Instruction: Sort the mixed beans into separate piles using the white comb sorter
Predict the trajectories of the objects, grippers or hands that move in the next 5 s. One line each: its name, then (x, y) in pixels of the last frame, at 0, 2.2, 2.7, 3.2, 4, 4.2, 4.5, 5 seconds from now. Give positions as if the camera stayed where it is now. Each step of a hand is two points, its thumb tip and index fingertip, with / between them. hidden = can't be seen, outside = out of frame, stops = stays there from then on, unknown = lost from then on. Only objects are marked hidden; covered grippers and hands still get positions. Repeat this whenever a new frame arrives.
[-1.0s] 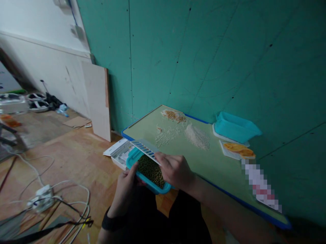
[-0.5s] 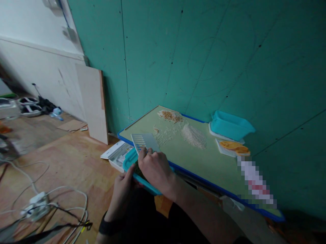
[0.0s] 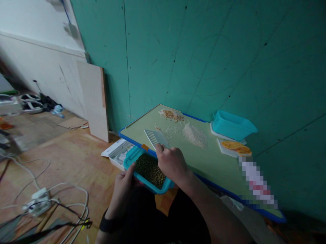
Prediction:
white slotted comb sorter: (156, 139) (189, 124) (176, 130) (192, 134) (161, 118) (160, 120) stops
right hand: (163, 151)/(158, 150) (193, 127)/(190, 129) (179, 130)/(178, 134) (198, 134)/(198, 138) (165, 118)/(168, 119) (164, 118)/(167, 119) stops

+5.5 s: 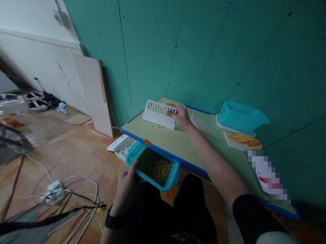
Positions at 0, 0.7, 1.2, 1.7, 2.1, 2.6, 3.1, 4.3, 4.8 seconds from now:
white slotted comb sorter: (159, 114) (156, 117) (155, 118) (161, 123) (174, 131) (172, 158) (166, 142) (149, 113) (155, 114)
right hand: (165, 112)/(168, 114) (162, 114)/(166, 116) (159, 116)/(165, 117) (169, 123)/(171, 124) (184, 134)/(184, 135) (191, 166)/(181, 162) (179, 148)/(173, 147) (139, 118)/(139, 118) unknown

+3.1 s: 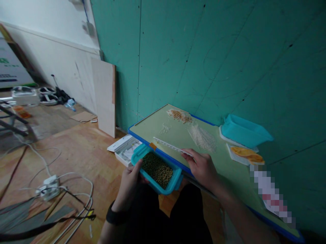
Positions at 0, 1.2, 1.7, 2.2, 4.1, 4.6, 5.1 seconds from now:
white slotted comb sorter: (172, 146) (156, 118) (162, 119) (169, 121) (177, 129) (202, 134) (205, 142)
right hand: (184, 154)/(178, 152) (147, 121)/(146, 122) unknown

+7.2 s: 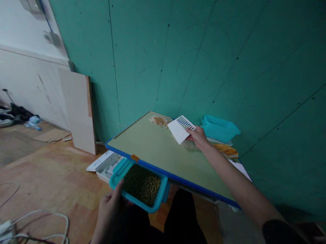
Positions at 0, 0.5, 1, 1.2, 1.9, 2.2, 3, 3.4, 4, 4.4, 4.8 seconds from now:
white slotted comb sorter: (181, 129) (176, 128) (173, 129) (173, 127) (171, 127) (168, 121) (157, 119) (158, 119) (155, 124) (154, 126) (154, 127)
right hand: (186, 129)/(186, 128) (178, 128)/(179, 126) (174, 129)/(175, 126) (176, 128)/(177, 125) (174, 128)/(174, 126) (172, 122)/(173, 121) (162, 120)/(161, 119) (163, 121)/(162, 119) (162, 125)/(160, 124) stops

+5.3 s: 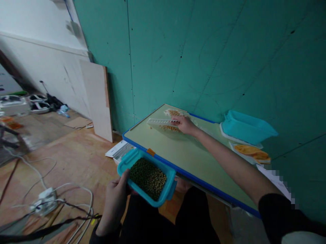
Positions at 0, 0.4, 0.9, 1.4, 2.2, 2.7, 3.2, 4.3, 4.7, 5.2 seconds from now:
white slotted comb sorter: (163, 123) (164, 125) (157, 124) (173, 129) (169, 156) (175, 131) (172, 130) (173, 126) (171, 128) (169, 132)
teal container of green and yellow beans: (147, 178) (148, 180) (142, 177) (146, 178) (151, 176) (153, 176) stops
left hand: (131, 168)/(131, 187) (134, 171)/(133, 188) (125, 168)/(126, 186) (131, 169)/(133, 186) (137, 166)/(138, 185) (140, 167)/(141, 186) (139, 168)/(140, 187) (141, 168)/(142, 185) stops
right hand: (171, 123)/(170, 124) (173, 123)/(171, 123) (165, 123)/(164, 123) (182, 131)/(181, 131) (184, 161)/(177, 161) (184, 134)/(182, 133) (180, 134)/(178, 132) (181, 129)/(181, 129) (179, 131)/(179, 131) (178, 134)/(176, 132)

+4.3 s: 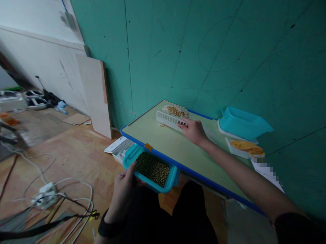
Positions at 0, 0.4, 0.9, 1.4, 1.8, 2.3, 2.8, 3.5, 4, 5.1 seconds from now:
white slotted comb sorter: (171, 122) (169, 124) (166, 127) (170, 135) (184, 148) (206, 155) (182, 172) (167, 149) (173, 152) (194, 127)
teal container of green and yellow beans: (151, 169) (151, 169) (151, 169) (151, 169) (151, 169) (154, 176) (158, 178) (145, 172) (149, 170) (161, 174)
left hand: (138, 162)/(140, 178) (138, 162)/(140, 178) (139, 161)/(140, 178) (138, 162)/(140, 179) (139, 163)/(141, 180) (139, 171)/(142, 190) (143, 169)/(144, 189) (131, 164)/(131, 178) (134, 163)/(134, 178) (148, 166)/(150, 182)
right hand: (179, 124)/(178, 125) (177, 126)/(176, 127) (175, 129)/(173, 128) (181, 138)/(178, 137) (198, 152)/(191, 151) (219, 165)/(214, 162) (206, 184)/(194, 178) (184, 158)/(176, 154) (188, 155)/(183, 154) (202, 128)/(201, 128)

